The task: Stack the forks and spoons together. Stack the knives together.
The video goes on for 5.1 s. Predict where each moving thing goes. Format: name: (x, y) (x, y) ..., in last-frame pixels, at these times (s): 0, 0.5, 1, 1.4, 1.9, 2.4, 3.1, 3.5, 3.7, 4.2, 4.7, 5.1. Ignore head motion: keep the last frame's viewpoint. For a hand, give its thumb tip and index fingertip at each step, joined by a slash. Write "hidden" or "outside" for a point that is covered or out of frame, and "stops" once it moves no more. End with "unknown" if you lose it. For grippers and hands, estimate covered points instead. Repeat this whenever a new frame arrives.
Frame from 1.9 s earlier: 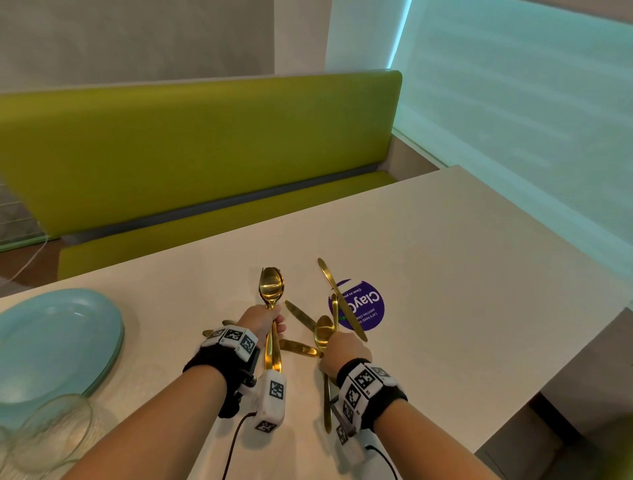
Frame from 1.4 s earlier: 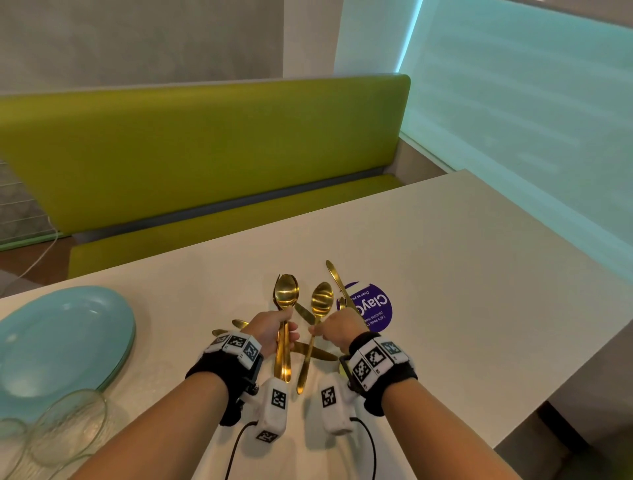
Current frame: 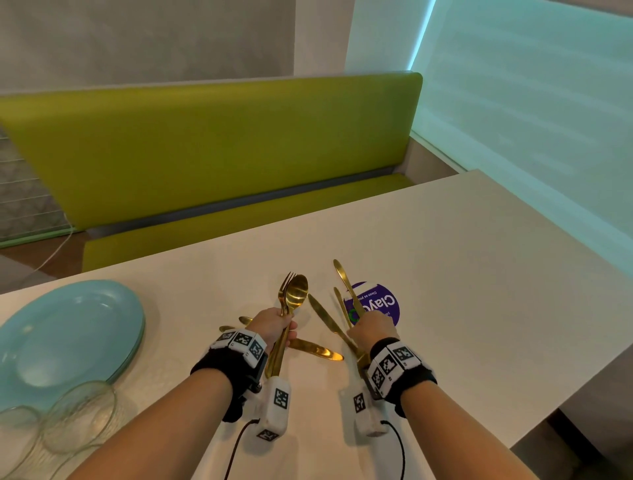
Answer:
bunch of gold forks and spoons: (287, 313) (276, 367) outside outside outside outside outside outside outside hidden hidden hidden
gold fork: (347, 317) (281, 402) hidden hidden hidden hidden hidden hidden hidden hidden hidden hidden
gold knife: (336, 330) (336, 330) (336, 330) (336, 330) (336, 330) (336, 330) (336, 330) (336, 330) (336, 330) (340, 329) (339, 311) (303, 302)
left hand: (289, 315)/(296, 321) (291, 404)/(285, 387) outside outside outside outside outside outside (212, 410)/(224, 386) (279, 326)/(283, 339) (326, 329)/(318, 319) (310, 318)/(313, 312)
right hand: (351, 330)/(360, 328) (301, 369)/(302, 359) outside outside outside outside outside outside (316, 433)/(324, 420) (346, 340)/(355, 341) (341, 320)/(349, 324) (318, 297)/(319, 307)

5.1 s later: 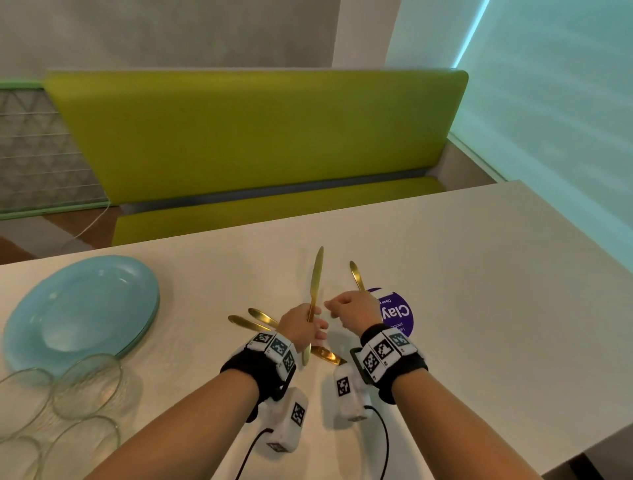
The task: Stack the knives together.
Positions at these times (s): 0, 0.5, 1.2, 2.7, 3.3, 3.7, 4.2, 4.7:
gold knife: (314, 302) (277, 292) (275, 284) hidden hidden hidden hidden hidden
gold knife: (359, 282) (359, 290) (292, 303) hidden hidden hidden hidden hidden
gold knife: (257, 327) (257, 327) (257, 327) (256, 376) hidden hidden hidden hidden
gold knife: (316, 349) (316, 349) (316, 349) (316, 349) (316, 349) (280, 326) (271, 335) (274, 372)
bunch of gold knives: hidden hidden hidden (222, 317) (255, 350) (228, 321) (214, 326) (220, 358)
left hand: (318, 319)/(322, 313) (280, 299)/(287, 301) (264, 300)/(275, 298) (224, 331)/(229, 330) (251, 366)/(256, 366) (236, 333)/(236, 342) (222, 341)/(226, 340) (240, 387)/(238, 357)
right hand: (329, 299)/(330, 309) (359, 300)/(366, 304) (300, 309)/(296, 305) (270, 372)/(275, 371) (258, 346)/(258, 341) (282, 326)/(287, 322) (275, 344)/(284, 339) (260, 374)/(258, 364)

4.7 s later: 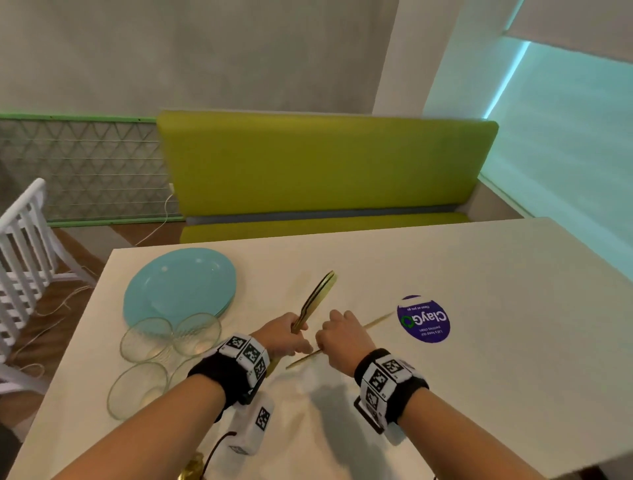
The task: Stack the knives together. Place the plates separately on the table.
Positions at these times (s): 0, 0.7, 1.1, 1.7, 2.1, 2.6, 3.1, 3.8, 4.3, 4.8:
bunch of gold knives: (302, 319) outside outside outside outside outside stops
light blue plate: (180, 289) (180, 289) (180, 289) (180, 289) (180, 289) (180, 289) (180, 289) (186, 293) (193, 248) (261, 263)
left hand: (311, 348)/(307, 328) outside outside outside outside (125, 408)/(131, 395) (120, 258)/(116, 244) (130, 303)/(139, 292) (133, 256)/(143, 242) (184, 248)/(206, 262)
right hand: (327, 340)/(322, 336) outside outside outside outside (268, 422)/(271, 411) (242, 303)/(253, 298) (223, 299)/(234, 287) (238, 260)/(248, 239) (325, 292)/(328, 276)

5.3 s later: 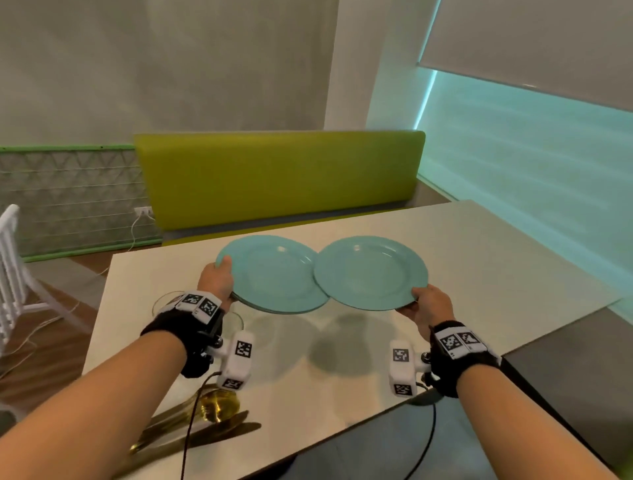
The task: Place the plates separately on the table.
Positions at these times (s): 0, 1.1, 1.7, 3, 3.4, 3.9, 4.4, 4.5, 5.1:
light blue plate: (371, 272) (354, 340) (349, 340) (338, 353) stops
light blue plate: (273, 273) (264, 269) (273, 278) (426, 279) (470, 296) (468, 306) (465, 308) (465, 308) (474, 306)
light blue plate: hidden hidden hidden (371, 260) (370, 247) (381, 247) (396, 246) (397, 246) (390, 245)
left hand: (228, 256)/(233, 265) (217, 256)/(218, 266) (226, 266)/(227, 275) (345, 236)/(344, 247) (336, 228)/(329, 238) (347, 230)/(341, 240) (363, 227)/(357, 237) (363, 228)/(358, 238) (351, 229)/(350, 239)
right hand: (410, 295)/(405, 282) (381, 377)/(379, 373) (367, 381)/(371, 376) (470, 282)/(465, 288) (507, 310)/(499, 315) (495, 315)/(503, 326) unknown

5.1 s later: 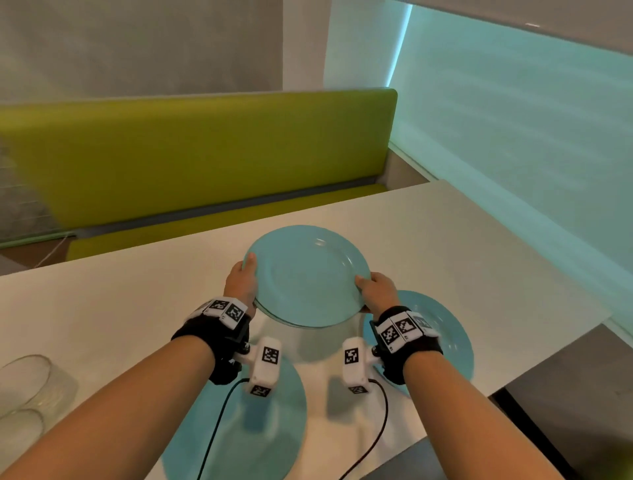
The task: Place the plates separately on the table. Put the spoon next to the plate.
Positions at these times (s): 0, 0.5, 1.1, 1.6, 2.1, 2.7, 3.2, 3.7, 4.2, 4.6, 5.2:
light blue plate: (307, 274) (308, 253) (305, 254) (312, 256) (340, 255) (336, 242) stops
light blue plate: hidden (215, 272) (201, 280) (199, 279) stops
left hand: (251, 254)/(257, 262) (159, 273)/(173, 278) (168, 295)/(167, 307) (167, 302)/(151, 312) (164, 281)/(143, 277) (180, 281)/(164, 276) (187, 300)/(172, 294) (204, 347)/(207, 336) outside outside outside
right hand: (354, 277)/(353, 283) (342, 265)/(342, 267) (334, 264)/(335, 266) (339, 266)/(340, 269) (358, 275)/(362, 277) (338, 260)/(350, 265) (342, 277)/(345, 279) (332, 335)/(329, 338) (169, 470)/outside outside outside

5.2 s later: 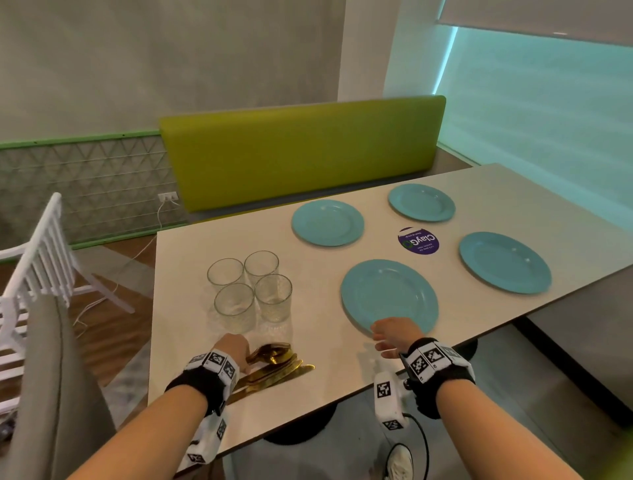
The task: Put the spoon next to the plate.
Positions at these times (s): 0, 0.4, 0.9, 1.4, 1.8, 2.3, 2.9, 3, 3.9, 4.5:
bunch of gold forks and spoons: (263, 354) (265, 348) (270, 338) (313, 295) (360, 277) (400, 255) (401, 239) (399, 239) (388, 243) (397, 245)
gold spoon: hidden hidden hidden hidden hidden (435, 235) (436, 272) (433, 274) stops
left hand: (251, 365)/(243, 352) (250, 356)/(248, 345) (257, 343)/(256, 337) (316, 295)/(321, 300) (358, 286)/(367, 289) (403, 267)/(408, 265) (405, 247)/(410, 244) (403, 247)/(408, 244) (390, 248)/(396, 246) (403, 252)/(404, 249)
right hand: (373, 329)/(373, 332) (375, 329)/(374, 332) (374, 327)/(375, 329) (344, 306)/(343, 305) (358, 270)/(367, 280) (435, 233)/(435, 235) (442, 276)/(437, 278) (439, 276)/(434, 279) (434, 282)/(430, 285) (445, 262)/(446, 265)

